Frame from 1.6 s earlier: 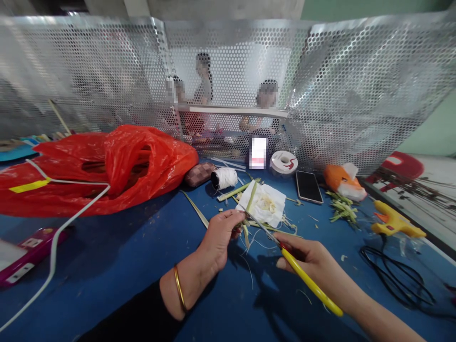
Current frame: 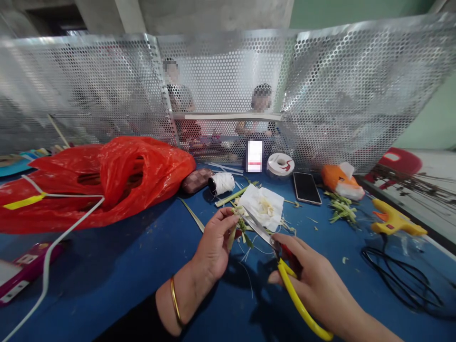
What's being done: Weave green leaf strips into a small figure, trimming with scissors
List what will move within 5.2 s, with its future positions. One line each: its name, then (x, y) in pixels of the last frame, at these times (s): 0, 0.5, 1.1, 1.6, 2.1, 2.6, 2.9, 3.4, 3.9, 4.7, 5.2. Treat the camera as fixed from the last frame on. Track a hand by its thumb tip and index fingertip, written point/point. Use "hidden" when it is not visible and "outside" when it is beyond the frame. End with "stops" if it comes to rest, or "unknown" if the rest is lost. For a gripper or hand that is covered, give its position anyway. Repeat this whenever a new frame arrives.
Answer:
scissors with yellow and red handles: (284, 261) (283, 263) (295, 245) (302, 242) (303, 243) (288, 258) (287, 263) (286, 264) (285, 264) (286, 265) (296, 263)
small woven green leaf figure: (241, 228) (247, 234) (244, 229) (263, 233) (247, 220) (238, 214) (238, 218) (238, 220) (238, 220) (238, 220) (238, 210)
left hand: (241, 217)/(233, 214) (248, 222)/(241, 220) (245, 218)/(238, 215) (258, 234)/(251, 228) (247, 224)/(240, 220) (240, 219)/(234, 214) (242, 221)/(237, 215) (241, 220)/(237, 215) (240, 219)/(236, 214) (242, 218)/(237, 214) (245, 220)/(240, 210)
right hand: (270, 268)/(269, 239) (269, 267)/(267, 243) (285, 250)/(278, 233) (281, 250)/(287, 232) (301, 254)/(286, 228) (276, 269)/(272, 242) (274, 270)/(268, 244) (275, 270)/(267, 244) (274, 273)/(265, 247) (275, 272)/(267, 250) (287, 271)/(280, 237)

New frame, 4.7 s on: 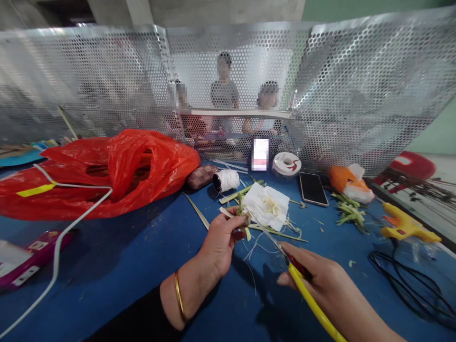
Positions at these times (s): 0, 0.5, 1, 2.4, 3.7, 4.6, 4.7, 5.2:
scissors with yellow and red handles: (292, 265) (302, 263) (301, 260) (304, 262) (305, 254) (302, 256) stops
small woven green leaf figure: (244, 218) (244, 207) (246, 209) (245, 205) (244, 208) (284, 246) (284, 246) (282, 241)
left hand: (248, 215)/(243, 211) (251, 217)/(246, 208) (251, 219)/(246, 205) (250, 214)/(245, 209) (248, 214)/(242, 211) (289, 259)/(284, 251) (289, 259)/(285, 251) (284, 254)/(278, 250)
right hand: (280, 272)/(272, 249) (292, 271)/(286, 237) (295, 267)/(289, 236) (290, 267)/(283, 239) (294, 262)/(293, 234) (293, 251)/(291, 256) (293, 251)/(291, 257) (301, 247)/(298, 255)

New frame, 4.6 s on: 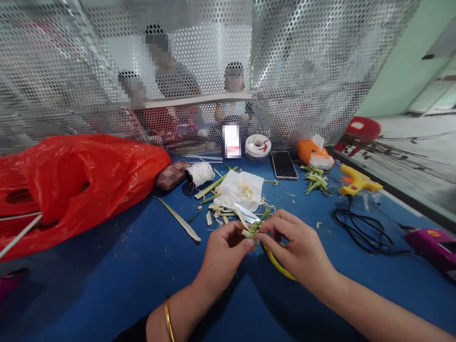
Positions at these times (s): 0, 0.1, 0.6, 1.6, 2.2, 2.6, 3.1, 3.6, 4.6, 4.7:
scissors with yellow and red handles: (262, 237) (262, 237) (262, 237) (270, 239) (276, 223) (274, 230) (271, 239) (272, 241) (270, 218) (270, 218)
small woven green leaf figure: (254, 229) (254, 230) (253, 225) (236, 220) (223, 216) (221, 216) (226, 225) (226, 225) (248, 235) (249, 237)
left hand: (260, 240)/(256, 234) (259, 240)/(256, 234) (255, 236)/(250, 234) (234, 214)/(237, 215) (224, 208)/(226, 210) (220, 208)/(224, 208) (223, 215)/(226, 215) (224, 214)/(226, 218) (249, 234)/(245, 221) (248, 226)/(247, 223)
right hand: (263, 232)/(262, 237) (263, 232)/(262, 237) (270, 226)/(269, 234) (293, 246)/(272, 223) (275, 230)/(265, 212) (275, 250)/(262, 219) (263, 253)/(254, 224) (263, 255)/(254, 234) (257, 239)/(255, 241) (252, 242)/(254, 248)

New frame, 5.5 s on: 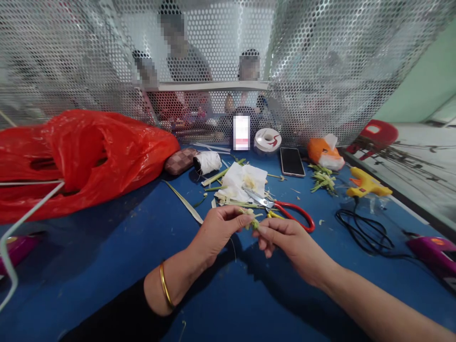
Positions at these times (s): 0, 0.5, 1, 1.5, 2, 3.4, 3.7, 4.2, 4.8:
small woven green leaf figure: (254, 222) (255, 223) (259, 227) (257, 227) (255, 225) (254, 222) (253, 226) (261, 240) hidden
left hand: (254, 216)/(252, 217) (254, 215)/(252, 224) (257, 218)/(256, 227) (260, 224)/(255, 232) (253, 212)/(250, 218) (253, 214)/(250, 220) (254, 220)/(251, 223) (263, 233)/(256, 217) (257, 224)/(257, 221)
right hand: (257, 225)/(256, 236) (259, 231)/(256, 235) (259, 233)/(262, 241) (260, 234)/(269, 251) (260, 232)/(272, 248) (261, 232)/(260, 236) (259, 236)/(264, 252) (259, 228)/(258, 231) (297, 188)/(290, 191)

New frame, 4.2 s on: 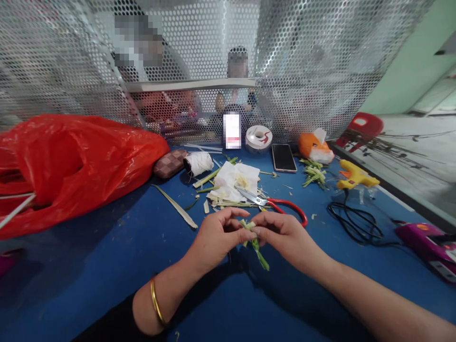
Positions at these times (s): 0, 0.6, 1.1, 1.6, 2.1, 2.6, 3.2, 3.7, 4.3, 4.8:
pale green corn husk: (209, 178) (209, 178) (209, 178) (209, 178) (212, 176) (199, 154) (226, 195) (230, 205) (234, 234) (233, 240)
left hand: (255, 233)/(249, 216) (249, 224)/(249, 221) (246, 227)/(244, 237) (192, 212)/(190, 205) (210, 179)/(205, 178) (208, 174)/(205, 176) (236, 214)/(227, 213) (239, 212)/(237, 215) (251, 230)/(247, 229) (250, 236)/(247, 241)
right hand: (250, 228)/(251, 231) (287, 184)/(281, 188) (253, 237)/(253, 239) (254, 240)/(247, 238) (255, 241)/(248, 239) (254, 237)/(245, 235) (226, 229)/(231, 224) (232, 234)/(240, 235) (262, 185)/(259, 184) (267, 184)/(279, 197)

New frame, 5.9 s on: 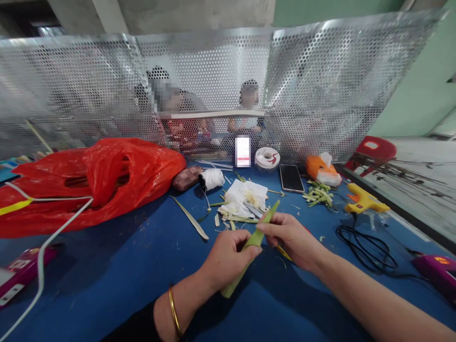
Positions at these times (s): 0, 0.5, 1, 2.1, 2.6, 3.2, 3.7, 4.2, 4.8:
pale green corn husk: (249, 249) (252, 251) (245, 239) (249, 228) (251, 226) (254, 223) (251, 224) (246, 226) (237, 219)
left hand: (259, 249)/(251, 256) (261, 251)/(250, 257) (251, 226)/(253, 231) (253, 233)/(256, 229) (255, 231)/(249, 229) (249, 227)/(248, 225) (251, 228)/(254, 221) (261, 241)/(261, 234) (255, 234)/(254, 228)
right hand: (258, 223)/(261, 226) (294, 186)/(300, 198) (261, 221)/(260, 215) (254, 228)/(261, 233) (256, 224)/(265, 229) (260, 220)/(260, 218) (259, 222)/(256, 215) (258, 221)/(254, 222) (251, 238)/(258, 240)

